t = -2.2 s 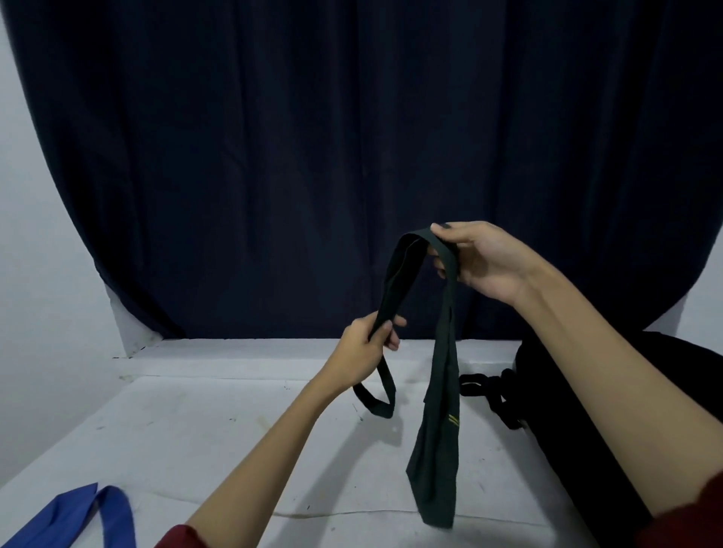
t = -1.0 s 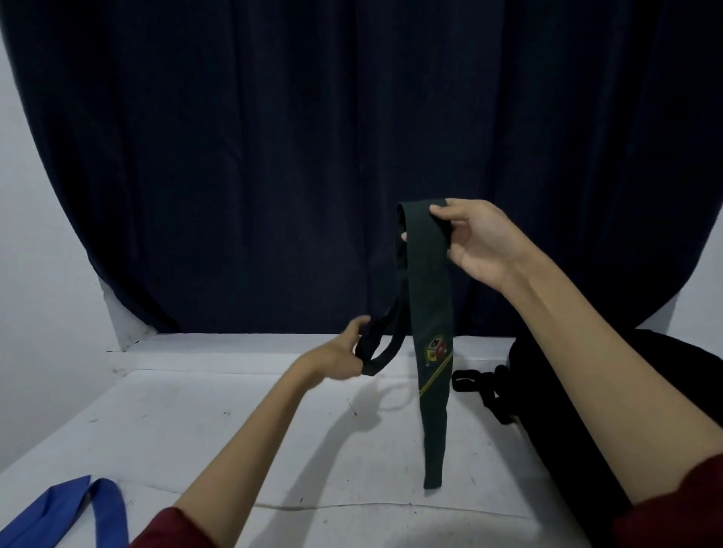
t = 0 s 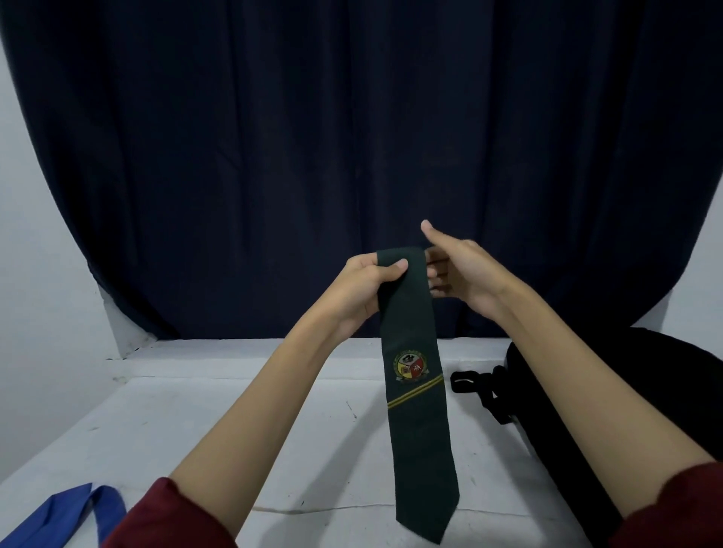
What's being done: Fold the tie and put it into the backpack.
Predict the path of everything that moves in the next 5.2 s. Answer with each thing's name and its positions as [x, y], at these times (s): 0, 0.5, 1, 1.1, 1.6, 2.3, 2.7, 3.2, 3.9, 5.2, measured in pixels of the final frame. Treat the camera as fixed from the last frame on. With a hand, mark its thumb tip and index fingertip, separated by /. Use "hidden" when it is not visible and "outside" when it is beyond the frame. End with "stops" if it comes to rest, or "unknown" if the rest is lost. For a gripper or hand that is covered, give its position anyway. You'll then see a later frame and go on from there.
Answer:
dark green tie with crest: [411, 356] [402, 331] [436, 321] [440, 321] [439, 314] [441, 319] [433, 326] [431, 309] [430, 300] [395, 388]
left hand: [407, 263]/[424, 263] [400, 249]/[415, 275] [434, 304]/[447, 288] [443, 300]/[462, 298] [418, 271]/[439, 283] [409, 249]/[469, 268] [457, 322]/[470, 308] [438, 396]/[445, 382] [446, 306]/[427, 284] [416, 331]/[420, 331]
right hand: [414, 225]/[415, 264] [403, 272]/[397, 273] [415, 239]/[424, 244] [425, 238]/[432, 244] [430, 245]/[432, 249] [427, 232]/[431, 234] [431, 219]/[433, 214] [442, 195]/[444, 188] [436, 201]/[436, 196] [447, 308]/[448, 327]

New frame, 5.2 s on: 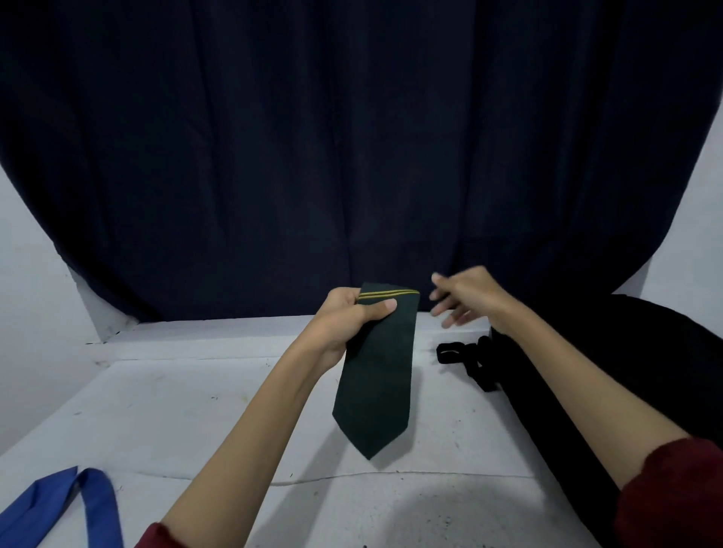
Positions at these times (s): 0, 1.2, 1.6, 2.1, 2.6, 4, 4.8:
dark green tie with crest: [377, 362] [395, 343] [397, 337] [392, 335] [399, 322] [411, 298] [411, 294]
left hand: [398, 303]/[402, 303] [401, 304]/[398, 286] [399, 300]/[394, 281] [393, 293]/[379, 271] [391, 295]/[371, 287] [398, 304]/[387, 292] [395, 308]/[400, 317]
right hand: [431, 280]/[431, 299] [415, 293]/[407, 278] [415, 294]/[408, 275] [415, 261]/[397, 287] [398, 260]/[399, 259] [424, 243]/[419, 240] [431, 240]/[421, 238]

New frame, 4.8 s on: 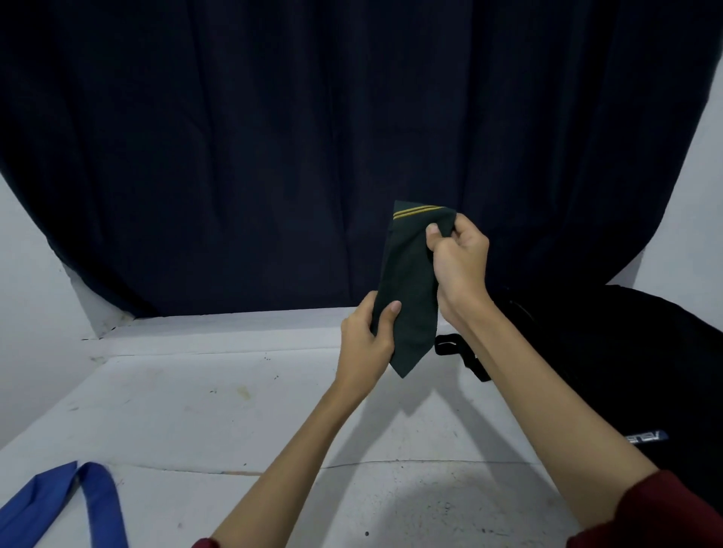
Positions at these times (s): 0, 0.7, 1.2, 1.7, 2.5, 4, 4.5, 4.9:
dark green tie with crest: [411, 285] [419, 276] [409, 294] [405, 294] [434, 338] [542, 340] [546, 332] [536, 337]
black backpack: [619, 395] [619, 395] [619, 395] [619, 395] [619, 395] outside outside outside
left hand: [395, 299]/[400, 308] [412, 325]/[392, 300] [426, 300]/[424, 293] [420, 306]/[419, 300] [431, 312]/[425, 304] [552, 329]/[540, 328] [555, 321]/[533, 302] [545, 327]/[548, 309]
right hand: [430, 231]/[421, 229] [442, 217]/[436, 215] [423, 236]/[414, 236] [411, 225]/[401, 235] [429, 264]/[429, 269] [609, 330]/[639, 339] [597, 326]/[616, 336] [599, 324]/[616, 333]

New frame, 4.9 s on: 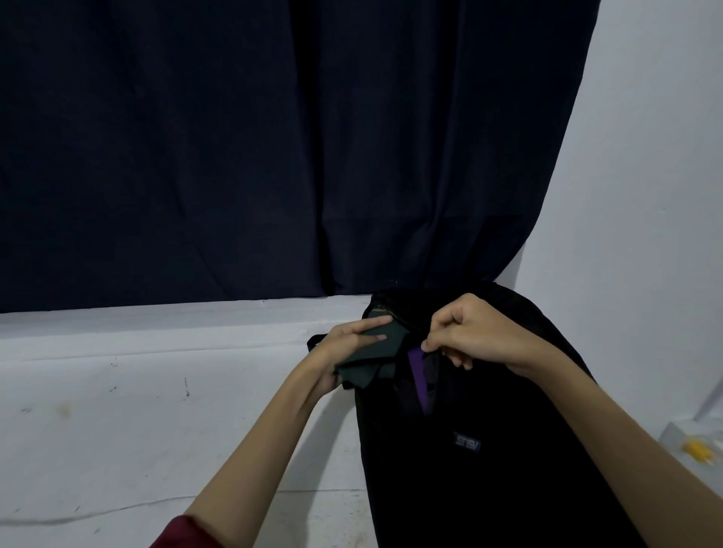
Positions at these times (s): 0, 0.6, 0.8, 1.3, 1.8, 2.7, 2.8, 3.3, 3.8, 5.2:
dark green tie with crest: [376, 350] [408, 329] [398, 333] hidden hidden hidden hidden hidden hidden hidden
black backpack: [491, 429] [475, 396] [467, 385] [461, 409] outside stops
left hand: [385, 339]/[394, 318] [404, 330]/[417, 312] [410, 339]/[408, 316] [391, 349]/[391, 328] [230, 438]/[239, 418] outside outside outside [109, 339]/[133, 344] outside
right hand: [419, 344]/[433, 356] [419, 338]/[438, 349] [416, 342]/[435, 353] [386, 368]/[400, 352] [306, 387]/[317, 393] outside outside outside [143, 210]/[134, 197] [38, 33]/[44, 39]

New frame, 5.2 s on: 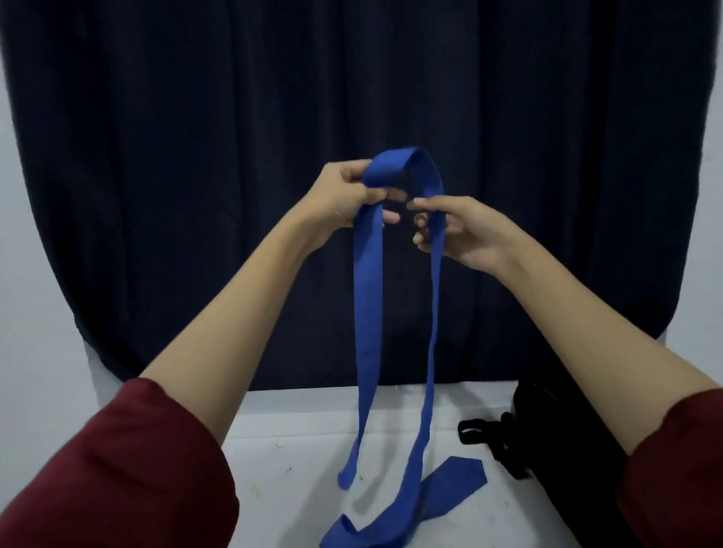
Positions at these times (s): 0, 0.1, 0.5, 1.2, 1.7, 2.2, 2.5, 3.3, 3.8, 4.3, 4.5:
blue tie with crest: [371, 294] [354, 304] [380, 284] [375, 390] [401, 354] [424, 321] [424, 321] [369, 339] [420, 361] [409, 360] [417, 361]
left hand: [385, 195]/[398, 171] [366, 204]/[387, 195] [293, 264]/[318, 262] [373, 274]/[376, 281] [361, 222]/[357, 209] [377, 225]/[321, 204] [377, 202]/[355, 198] [364, 165]/[380, 144] [409, 274]/[418, 242] [401, 198]/[421, 213] [368, 200]/[396, 218]
right hand: [411, 204]/[408, 207] [410, 204]/[405, 207] [408, 298]/[446, 299] [422, 236]/[418, 255] [387, 264]/[398, 265] [395, 254]/[380, 262] [405, 262]/[408, 272] [369, 278]/[362, 274] [403, 235]/[407, 238] [408, 227]/[411, 233] [411, 255]/[426, 259]

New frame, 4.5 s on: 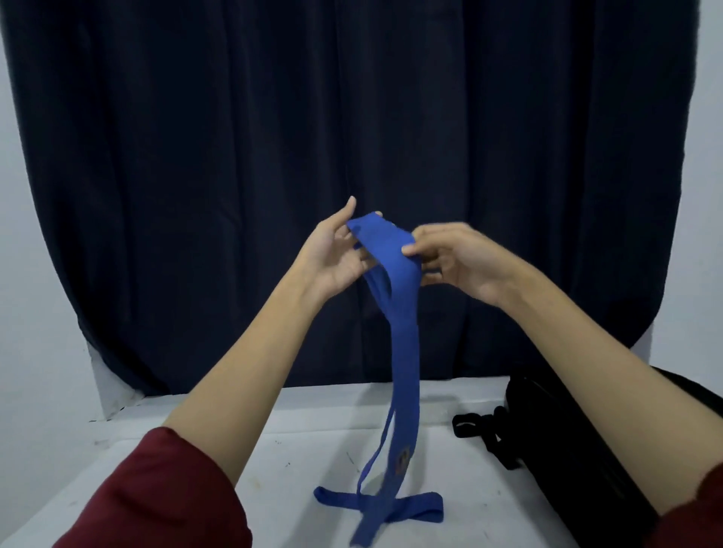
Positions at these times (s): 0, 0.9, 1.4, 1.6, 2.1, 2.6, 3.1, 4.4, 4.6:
blue tie with crest: [404, 350] [418, 327] [420, 344] [416, 345] [395, 343] [401, 350] [414, 353] [397, 345] [391, 347]
left hand: [359, 202]/[386, 219] [399, 166]/[414, 179] [419, 260]/[439, 250] [396, 228]/[414, 215] [374, 204]/[382, 182] [378, 209]/[427, 243] [401, 247]/[416, 228] [387, 219]/[400, 202] [391, 210]/[407, 192]
right hand: [399, 253]/[413, 256] [416, 229]/[410, 237] [424, 198]/[422, 219] [403, 251]/[415, 269] [393, 341]/[408, 343] [398, 230]/[414, 241] [407, 231]/[415, 265] [399, 298]/[391, 314] [393, 316]/[391, 329]

